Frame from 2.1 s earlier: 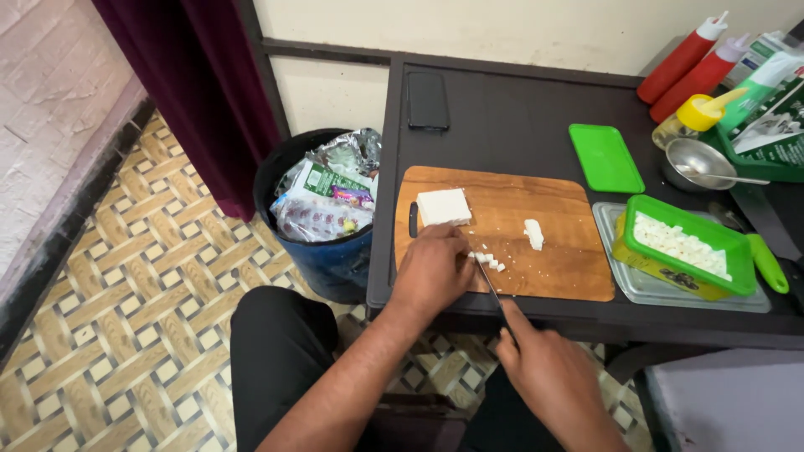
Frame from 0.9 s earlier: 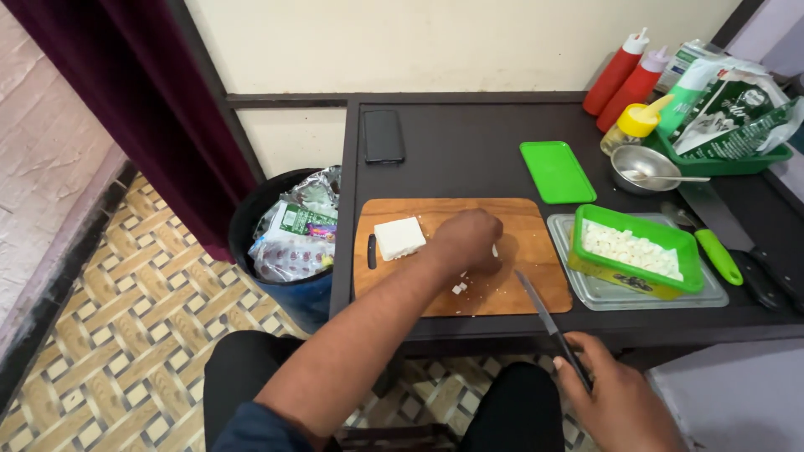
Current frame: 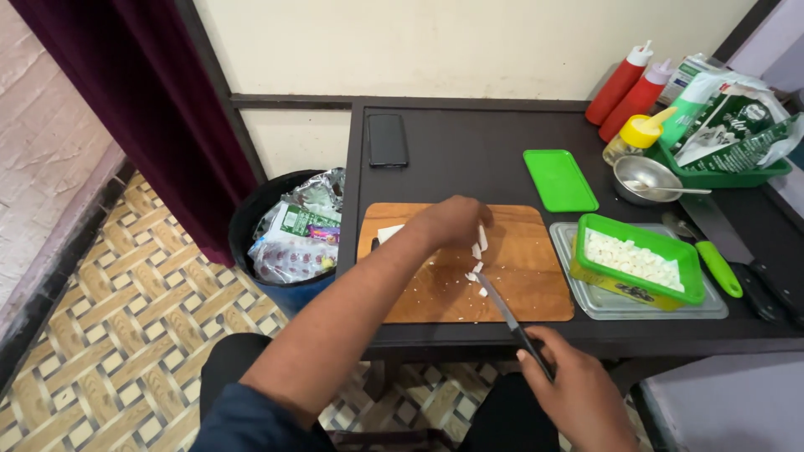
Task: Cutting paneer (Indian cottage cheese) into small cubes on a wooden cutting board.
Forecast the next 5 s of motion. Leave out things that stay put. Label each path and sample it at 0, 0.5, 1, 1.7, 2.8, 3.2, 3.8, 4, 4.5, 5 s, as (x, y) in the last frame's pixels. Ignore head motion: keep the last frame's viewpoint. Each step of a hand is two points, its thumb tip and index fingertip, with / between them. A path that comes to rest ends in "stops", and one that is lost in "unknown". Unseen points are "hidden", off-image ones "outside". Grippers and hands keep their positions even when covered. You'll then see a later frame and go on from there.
small black-handled knife: (514, 325) (500, 336) (482, 315) (490, 313) (486, 320) (475, 319) (482, 318) (479, 319) (493, 322) (480, 324)
thin paneer strips: (481, 239) (477, 243) (432, 278) (446, 274) (446, 276) stops
left hand: (473, 242)/(483, 225) (467, 250)/(472, 237) (424, 293)/(428, 273) (444, 282)/(440, 270) (445, 285)/(440, 272) (446, 285)/(443, 276) (449, 284)/(446, 275) (445, 284)/(445, 274) (445, 285)/(441, 277) (444, 285)/(440, 279)
right hand: (517, 354)/(530, 335) (509, 368)/(520, 339) (485, 338)/(498, 316) (495, 339)/(506, 316) (494, 354)/(498, 320) (481, 351)/(487, 318) (489, 351)/(493, 315) (485, 350)/(488, 314) (498, 355)/(500, 318) (493, 363)/(494, 326)

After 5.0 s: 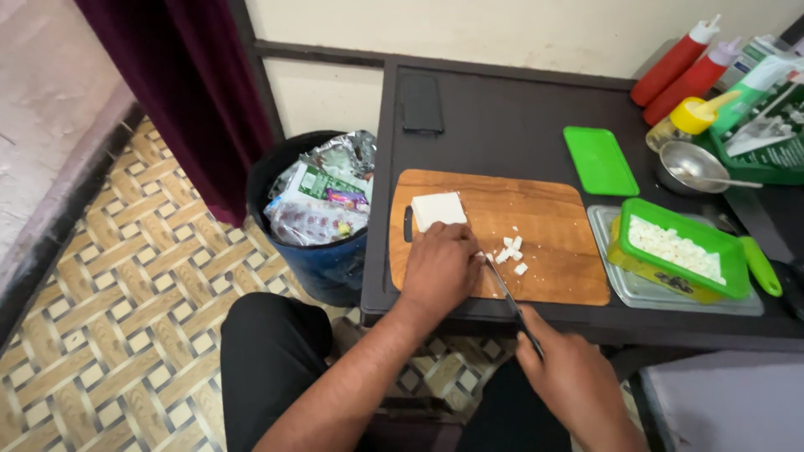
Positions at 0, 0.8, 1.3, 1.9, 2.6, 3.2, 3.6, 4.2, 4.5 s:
small black-handled knife: (511, 303) (539, 296) (518, 295) (501, 296) (506, 306) (515, 308) (503, 312) (506, 316) (503, 323)
thin paneer strips: (479, 255) (456, 248) (478, 252) (477, 252) (475, 254) (472, 253) stops
left hand: (480, 260)/(475, 254) (450, 259)/(446, 247) (478, 258)/(474, 250) (484, 255)/(480, 251) (478, 257)/(477, 253) (477, 258)/(469, 251) (472, 256)/(469, 253) stops
right hand: (524, 343)/(526, 306) (535, 328)/(537, 293) (520, 327)/(528, 292) (510, 323)/(516, 292) (513, 326)/(517, 291) (516, 328)/(518, 289) (506, 326)/(510, 292) (509, 328)/(513, 292) (510, 337)/(513, 303)

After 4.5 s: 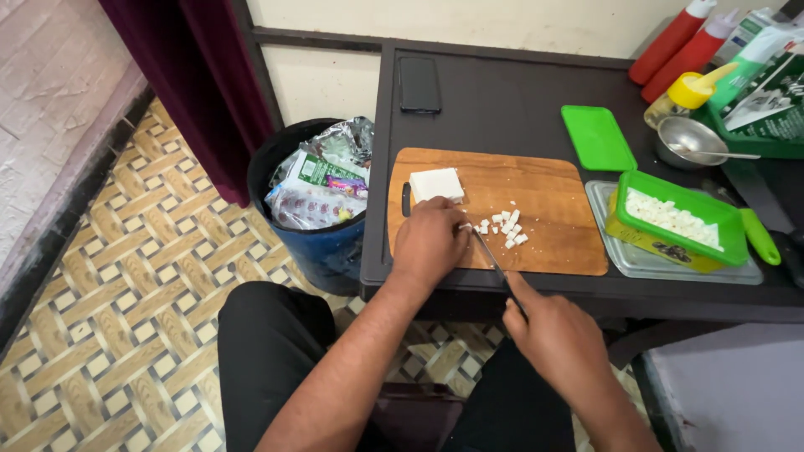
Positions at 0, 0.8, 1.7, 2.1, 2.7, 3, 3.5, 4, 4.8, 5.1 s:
small black-handled knife: (499, 272) (514, 276) (562, 221) stops
handful of paneer cubes: (509, 221) (509, 221) (492, 224) (505, 218) (523, 208) (634, 170) hidden hidden hidden hidden
handful of paneer cubes: hidden hidden hidden hidden (521, 237) (521, 237) (521, 237) (499, 236) (629, 177) hidden
left hand: (467, 227)/(464, 224) (465, 228)/(461, 226) (466, 209)/(472, 197) (467, 214)/(470, 206) (470, 213)/(472, 203) (470, 218)/(471, 207) (470, 216)/(473, 208) (466, 215)/(472, 206) (447, 200)/(443, 168) (459, 205)/(461, 177)
right hand: (509, 305)/(513, 273) (526, 309)/(526, 271) (483, 234)/(480, 214) (506, 243)/(488, 222) (517, 222)/(507, 202) (627, 189)/(626, 169) (562, 249)/(563, 225) (498, 244)/(477, 217) (622, 193)/(620, 180) (718, 201)/(714, 180)

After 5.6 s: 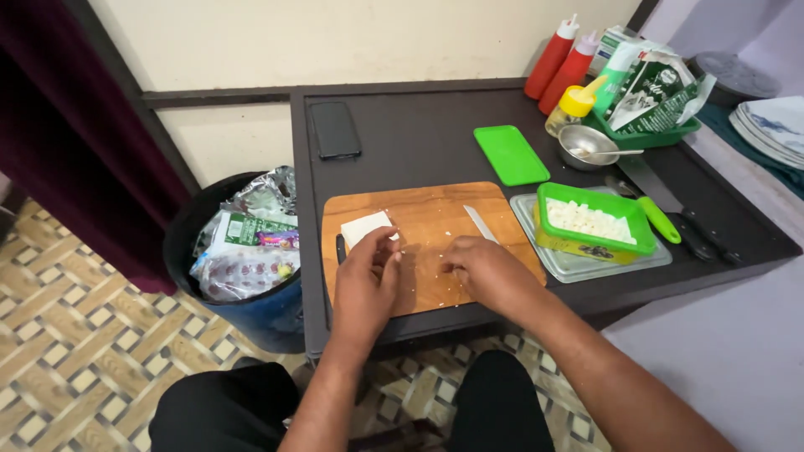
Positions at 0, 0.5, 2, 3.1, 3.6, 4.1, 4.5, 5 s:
small black-handled knife: (486, 232) (486, 232) hidden (494, 246) (467, 236) (405, 246) (404, 246) (397, 248)
left hand: (397, 255)/(391, 230) (384, 239)/(377, 219) (386, 256)/(365, 208) (383, 254)/(365, 217) (389, 250)/(373, 205) (387, 245)/(374, 213) (384, 247)/(373, 215) (381, 249)/(371, 218)
right hand: (459, 272)/(446, 267) (555, 203)/(555, 188) (422, 254)/(423, 247) (492, 264)/(505, 251) (465, 254)/(471, 236) (410, 271)/(416, 249) (413, 269)/(419, 250) (407, 270)/(414, 263)

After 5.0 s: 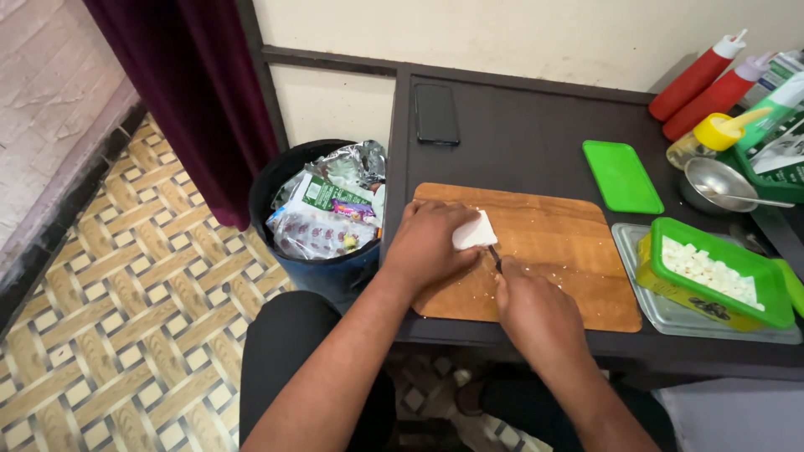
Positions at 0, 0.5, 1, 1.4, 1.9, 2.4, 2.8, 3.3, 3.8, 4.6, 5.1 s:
small black-handled knife: (494, 255) (516, 280) (568, 275) (543, 278) (530, 266) (551, 296) (547, 281) (531, 272) (531, 273) (626, 321) (598, 300)
paneer slice: hidden (506, 240) (518, 245) (519, 247) (516, 246) (520, 247) (522, 245) (518, 248) (518, 248) (556, 261) (561, 251)
left hand: (481, 253)/(475, 218) (481, 252)/(476, 215) (521, 265)/(513, 226) (521, 264)/(511, 238) (520, 261)/(510, 240) (519, 263)/(510, 239) (520, 265)/(510, 238) (516, 264)/(507, 237) (516, 261)/(503, 238) (541, 269)/(555, 244) (567, 259)/(556, 247)
right hand: (502, 281)/(508, 274) (523, 307)/(533, 296) (568, 295)/(580, 272) (545, 299)/(551, 281) (540, 299)/(543, 279) (561, 330)/(568, 311) (553, 307)/(559, 279) (538, 299)/(541, 276) (539, 309)/(543, 280) (633, 357)/(636, 321) (599, 328)/(607, 299)

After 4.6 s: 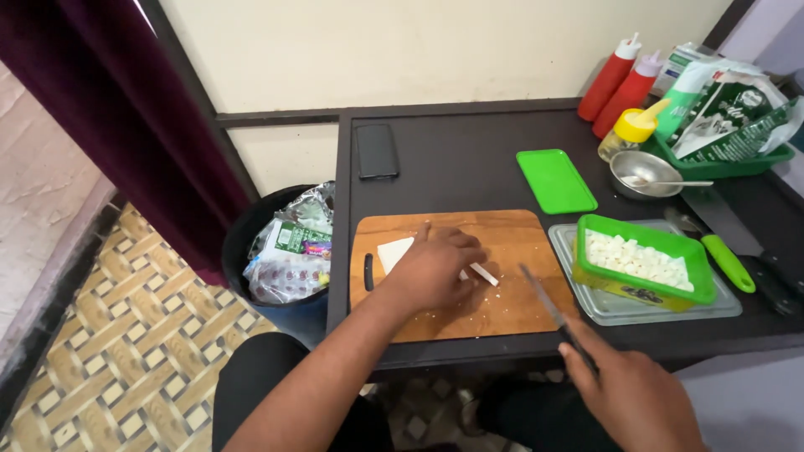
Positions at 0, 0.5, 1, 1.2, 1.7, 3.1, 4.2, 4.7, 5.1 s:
small black-handled knife: (559, 321) (529, 305) (523, 309) (531, 317) (515, 309) (509, 313) (554, 324) (560, 319) (539, 339)
left hand: (470, 283)/(480, 257) (496, 269)/(487, 259) (489, 266)/(482, 260) (488, 269)/(479, 261) (485, 264)/(479, 261) (476, 273)/(464, 265) (499, 277)/(509, 257) (467, 254)/(483, 233) (457, 286)/(468, 269)
right hand: (567, 357)/(570, 320) (532, 332)/(540, 303) (528, 337)/(536, 307) (536, 344)/(543, 309) (519, 337)/(528, 305) (512, 342)/(517, 304) (565, 363)/(560, 316) (567, 354)/(568, 312) (537, 372)/(550, 328)

